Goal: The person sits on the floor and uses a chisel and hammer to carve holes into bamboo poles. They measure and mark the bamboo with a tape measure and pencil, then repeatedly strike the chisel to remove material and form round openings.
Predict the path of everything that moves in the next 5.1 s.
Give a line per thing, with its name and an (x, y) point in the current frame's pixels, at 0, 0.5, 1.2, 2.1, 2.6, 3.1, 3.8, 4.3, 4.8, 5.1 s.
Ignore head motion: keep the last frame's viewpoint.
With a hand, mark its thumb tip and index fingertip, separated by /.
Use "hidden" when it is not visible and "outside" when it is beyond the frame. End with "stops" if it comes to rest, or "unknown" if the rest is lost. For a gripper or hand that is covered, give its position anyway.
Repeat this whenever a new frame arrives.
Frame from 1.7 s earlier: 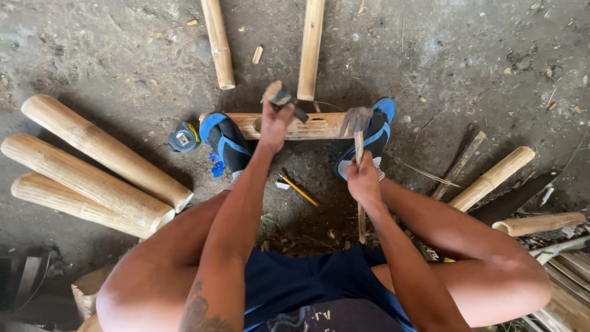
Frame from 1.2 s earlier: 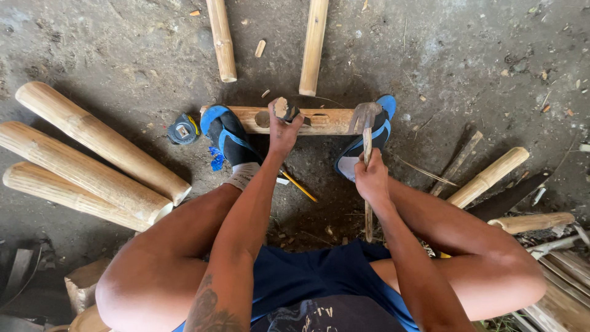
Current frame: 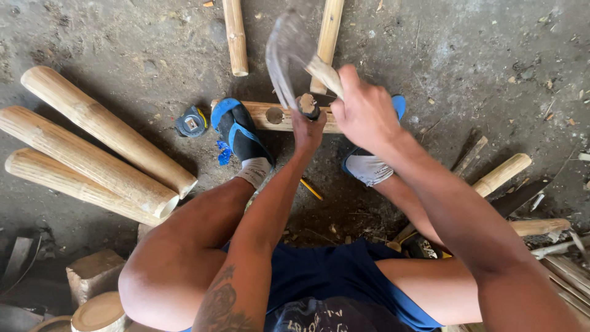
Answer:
claw hammer with wooden handle: (321, 72) (369, 111) (394, 154) (407, 148) (419, 139) (406, 141) (384, 148) (383, 146) (381, 135) (390, 120)
chisel with black-wrapped wooden handle: (309, 109) (307, 119) (365, 98) (368, 109) (372, 112) (371, 118) (345, 97) (334, 112) (327, 83) (336, 83)
left hand: (322, 112)/(305, 98) (321, 118)/(309, 104) (373, 111)/(371, 89) (368, 123)/(376, 107) (370, 132)/(380, 117) (368, 133)/(380, 116) (359, 102)/(346, 80) (331, 123)/(336, 103) (344, 77)/(333, 71) (345, 91)/(335, 70)
right hand: (341, 105)/(347, 91) (372, 131)/(377, 123) (387, 168)/(387, 164) (398, 161)/(400, 159) (403, 155)/(407, 148) (397, 151)/(400, 146) (378, 163)/(380, 158) (376, 160)/(377, 156) (375, 148)/(376, 146) (383, 134)/(384, 131)

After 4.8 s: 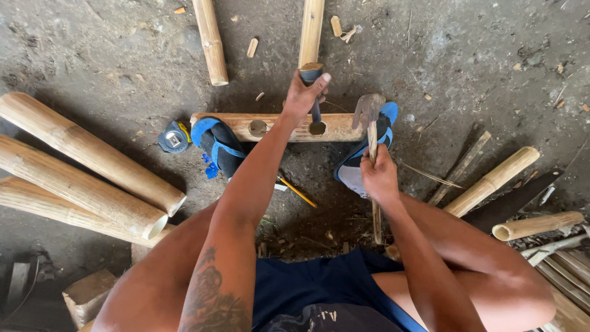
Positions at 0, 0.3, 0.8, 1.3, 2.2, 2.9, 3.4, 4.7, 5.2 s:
claw hammer with wooden handle: (372, 143) (380, 128) (406, 72) (347, 104) (369, 121) (350, 99) (351, 120) (343, 124) (365, 111)
chisel with black-wrapped wooden handle: (313, 88) (322, 87) (320, 90) (319, 100) (324, 104) (312, 108) (315, 101) (314, 114) (312, 83)
left hand: (329, 81)/(319, 73) (332, 95)/(320, 73) (334, 100)/(330, 82) (332, 105)/(328, 84) (336, 116)/(330, 89) (324, 119)/(323, 96) (333, 114)/(322, 88) (325, 123)/(311, 100) (325, 79)/(318, 70)
right hand: (367, 158)/(368, 155) (374, 144)/(375, 141) (393, 90)/(400, 78) (353, 121)/(360, 107) (367, 135)/(374, 127) (355, 125)/(362, 114) (356, 140)/(363, 127) (352, 144)/(359, 134) (366, 129)/(373, 121)

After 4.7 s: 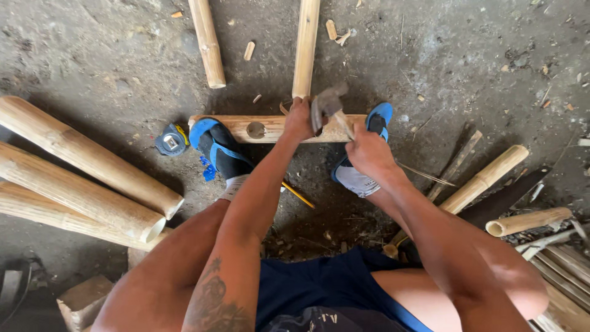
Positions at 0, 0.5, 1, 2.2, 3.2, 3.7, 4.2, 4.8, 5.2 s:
claw hammer with wooden handle: (343, 124) (365, 112) (363, 67) (374, 104) (341, 117) (368, 118) (368, 108) (350, 117) (370, 113)
chisel with black-wrapped wooden handle: (313, 115) (312, 84) (313, 86) (313, 90) (323, 121) (320, 101) (323, 107) (326, 117) (329, 105)
left hand: (324, 124)/(310, 100) (325, 80)/(318, 72) (329, 90)/(323, 85) (331, 91)/(324, 84) (336, 122)/(325, 103) (336, 108)/(332, 100) (336, 124)/(336, 103) (338, 130)/(338, 112) (341, 119)/(339, 101)
right hand: (352, 143)/(359, 134) (366, 129)/(372, 121) (369, 92)/(373, 80) (378, 124)/(383, 115) (351, 126)/(354, 114) (372, 136)/(378, 129) (373, 131)/(380, 120) (359, 132)/(365, 121) (373, 132)/(379, 124)

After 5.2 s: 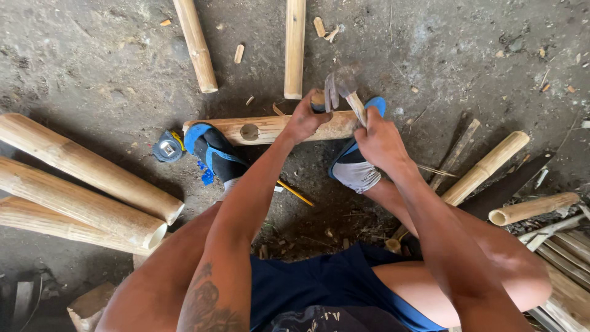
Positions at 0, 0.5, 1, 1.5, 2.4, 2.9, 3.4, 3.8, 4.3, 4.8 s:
claw hammer with wooden handle: (358, 109) (355, 107) (340, 113) (343, 103) (344, 115) (333, 104) (307, 108) (336, 108) (370, 144) (371, 163)
chisel with black-wrapped wooden handle: (318, 103) (317, 105) (318, 112) (312, 115) (289, 106) (288, 108) (292, 113) (288, 105) (307, 120) (314, 147)
left hand: (331, 116)/(328, 99) (331, 118)/(322, 93) (330, 122)/(329, 108) (324, 126)/(322, 108) (304, 107)/(294, 98) (306, 110)/(294, 99) (311, 114)/(303, 101) (307, 104)/(297, 92) (312, 130)/(309, 107) (314, 163)/(326, 152)
right hand: (362, 128)/(368, 119) (361, 129)/(368, 120) (350, 131)/(356, 118) (351, 126)/(359, 115) (349, 133)/(354, 123) (339, 125)/(345, 115) (323, 121)/(329, 110) (345, 125)/(351, 115) (361, 151)/(368, 146) (360, 168)/(369, 171)

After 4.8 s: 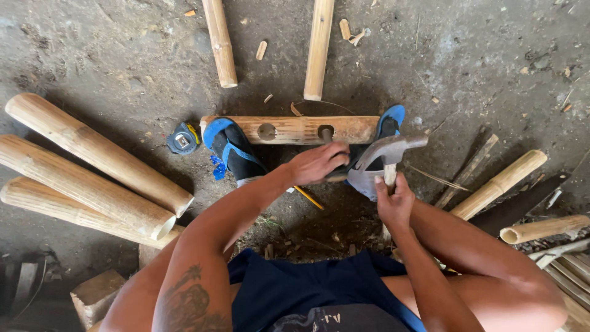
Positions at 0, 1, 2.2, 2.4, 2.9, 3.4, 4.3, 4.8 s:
claw hammer with wooden handle: (390, 173) (350, 187) (336, 188) (335, 182) (344, 169) (372, 179) (353, 206) (352, 195)
chisel with black-wrapped wooden handle: (332, 152) (328, 159) (319, 157) (321, 153) (324, 134) (317, 89) (331, 166) (335, 153)
left hand: (331, 168)/(344, 158) (328, 173)/(339, 152) (312, 170)/(332, 150) (313, 165)/(328, 144) (335, 151)/(345, 135) (339, 105)/(324, 77) (322, 166)/(348, 161) (328, 161)/(346, 139)
right hand: (378, 177)/(386, 182) (351, 197)/(356, 197) (336, 198)/(345, 194) (332, 190)/(342, 189) (342, 174)/(343, 169) (371, 186)/(368, 184) (348, 214)/(358, 207) (348, 195)/(353, 197)

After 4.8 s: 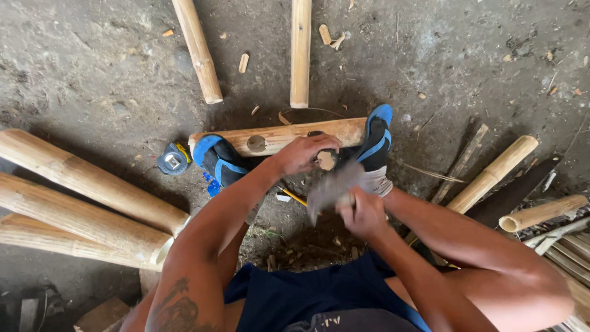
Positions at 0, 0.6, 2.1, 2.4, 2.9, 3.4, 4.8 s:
claw hammer with wooden handle: (344, 198) (389, 158) (348, 180) (343, 167) (363, 179) (349, 188) (336, 180)
chisel with black-wrapped wooden handle: (324, 158) (333, 166) (327, 154) (322, 150) (322, 160) (310, 167) (316, 149)
left hand: (318, 166)/(334, 143) (326, 172)/(343, 158) (329, 168)/(341, 147) (324, 156)/(335, 134) (321, 174)/(337, 156) (304, 174)/(321, 158) (319, 169)/(326, 147)
right hand: (339, 199)/(345, 200) (385, 164)/(385, 172) (350, 194)/(355, 191) (344, 176)/(349, 174) (362, 186)/(363, 179) (348, 200)/(365, 193) (335, 189)/(353, 182)

